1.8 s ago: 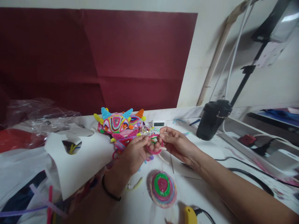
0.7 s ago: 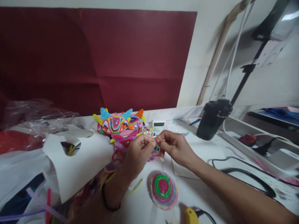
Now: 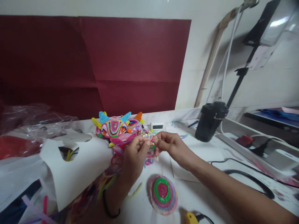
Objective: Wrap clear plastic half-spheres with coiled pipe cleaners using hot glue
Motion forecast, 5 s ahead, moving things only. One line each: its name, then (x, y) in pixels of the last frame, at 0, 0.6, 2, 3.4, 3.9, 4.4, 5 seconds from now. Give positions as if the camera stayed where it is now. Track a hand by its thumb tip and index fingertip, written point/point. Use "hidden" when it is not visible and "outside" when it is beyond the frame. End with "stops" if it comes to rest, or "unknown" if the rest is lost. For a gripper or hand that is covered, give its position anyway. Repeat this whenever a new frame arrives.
coiled pink pipe cleaner with pale end: (153, 146) (157, 146) (159, 156) (159, 132) (163, 130) (169, 138) (185, 158)
left hand: (149, 142)/(149, 144) (153, 145)/(156, 149) (155, 147)/(151, 156) (158, 131)/(155, 139) (163, 128)/(162, 139) (169, 136)/(168, 145) (187, 162)/(185, 170)
right hand: (150, 141)/(154, 145) (158, 144)/(158, 147) (166, 156)/(165, 159) (162, 131)/(158, 134) (166, 128)/(162, 131) (170, 135)/(169, 139) (186, 158)/(179, 161)

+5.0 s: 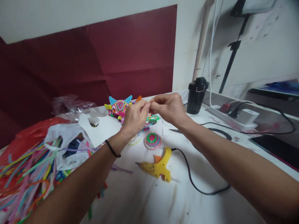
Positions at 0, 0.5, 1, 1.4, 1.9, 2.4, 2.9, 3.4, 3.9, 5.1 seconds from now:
coiled pink pipe cleaner with pale end: (150, 105) (150, 114) (154, 116) (155, 120) (154, 120) (155, 121) (158, 122) (153, 125) (153, 128) (150, 123)
left hand: (149, 105)/(151, 111) (146, 111)/(142, 116) (151, 112)/(148, 114) (150, 114)/(149, 117) (150, 109)/(151, 114) (151, 111)/(152, 116) (154, 109)/(155, 112) (149, 111)/(149, 116) (148, 113)/(150, 117) (118, 140)/(121, 138)
right hand: (151, 105)/(148, 107) (148, 112)/(146, 113) (154, 112)/(152, 114) (153, 112)/(153, 115) (150, 107)/(150, 109) (154, 110)/(152, 112) (157, 108)/(157, 113) (157, 111)/(159, 115) (152, 116)/(151, 121) (147, 136)/(145, 129)

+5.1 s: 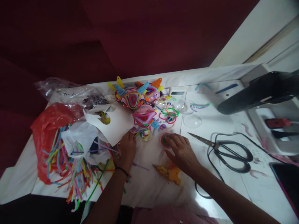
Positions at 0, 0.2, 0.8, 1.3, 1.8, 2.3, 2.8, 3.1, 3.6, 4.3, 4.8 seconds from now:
long hot-pink pipe cleaner: hidden hidden hidden (136, 141) (143, 144) (147, 156) (150, 174) (160, 161) (164, 164) (162, 161) (160, 158)
small yellow-green pipe cleaner dome: (146, 134) (146, 134) (144, 133) (147, 140) (150, 145) stops
right hand: (167, 147)/(165, 139) (167, 153)/(163, 146) (139, 143)/(136, 140) (138, 152)/(137, 152) (156, 151)/(149, 148) (158, 157)/(153, 159) (166, 186)/(165, 194) (174, 163)/(172, 169) (183, 164)/(183, 170) (182, 164)/(181, 168) (185, 165)/(181, 165)

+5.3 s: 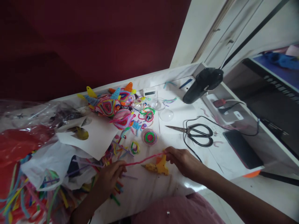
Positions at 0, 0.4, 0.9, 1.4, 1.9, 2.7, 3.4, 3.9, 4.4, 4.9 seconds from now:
long hot-pink pipe cleaner: (145, 160) (147, 157) (149, 163) (148, 163) (169, 156) (176, 148) (176, 144) (174, 137) (182, 134) (185, 137)
small yellow-green pipe cleaner dome: (135, 147) (135, 147) (135, 147) (135, 147) (135, 147) (126, 144) stops
left hand: (122, 167)/(127, 168) (121, 168)/(128, 164) (129, 174)/(130, 177) (124, 168)/(128, 169) (136, 150)/(139, 147) (160, 167)/(162, 160) (152, 141)/(147, 131) (153, 147)/(149, 132) (152, 150)/(148, 135) (153, 150)/(150, 136)
right hand: (168, 155)/(164, 157) (172, 154)/(166, 155) (173, 154)/(168, 154) (178, 159)/(170, 160) (189, 159)/(186, 162) (198, 150)/(196, 151) (197, 147)/(196, 147) (194, 136)/(193, 137) (195, 134)/(194, 134) unknown

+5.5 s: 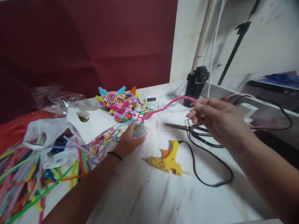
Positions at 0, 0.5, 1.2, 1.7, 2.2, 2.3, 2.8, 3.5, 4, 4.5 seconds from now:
long hot-pink pipe cleaner: (172, 102) (166, 111) (166, 125) (164, 124) (149, 120) (153, 123) hidden hidden hidden hidden
half-sphere wrapped in pink and green pipe cleaners: (139, 130) (138, 139) (139, 140) (136, 135) (131, 132) (131, 132) (135, 134) (137, 135) (132, 134) (131, 138)
left hand: (144, 137)/(138, 121) (141, 143)/(136, 129) (139, 152)/(139, 133) (138, 145)/(135, 128) (123, 132)/(128, 125) (121, 131)/(128, 125) (121, 131)/(134, 131) (128, 140)/(132, 132) (121, 138)/(121, 138) (117, 137)/(121, 136)
right hand: (193, 105)/(195, 107) (185, 114)/(186, 114) (175, 122)/(178, 121) (173, 127)/(173, 128) (159, 123)/(158, 124) (154, 123)/(153, 122) (141, 129)/(142, 134) (141, 136)/(144, 139) (135, 124)/(139, 132) (136, 134)/(138, 135)

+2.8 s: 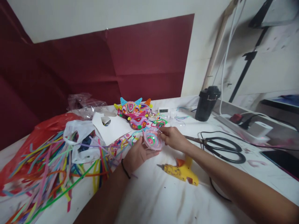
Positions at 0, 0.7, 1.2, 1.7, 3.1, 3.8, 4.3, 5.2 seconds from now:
half-sphere wrapped in pink and green pipe cleaners: (152, 139) (155, 141) (151, 139) (152, 142) (146, 138) (150, 146) (148, 143) (152, 146)
yellow hot glue gun: (182, 172) (182, 172) (182, 172) (182, 172) (182, 171) (177, 171) (182, 178) (182, 164)
left hand: (142, 135)/(152, 136) (150, 143)/(153, 136) (145, 141)/(143, 141) (142, 139)/(144, 139) (147, 140)/(143, 142) (150, 145)/(148, 147) (148, 145)/(146, 146) (154, 149)/(150, 150)
right hand: (159, 136)/(160, 139) (159, 142)/(161, 145) (156, 130)/(159, 137) (162, 137)/(160, 139) (190, 162)/(182, 159) (184, 171)/(173, 166) (190, 174)/(179, 171) (182, 167)/(175, 163)

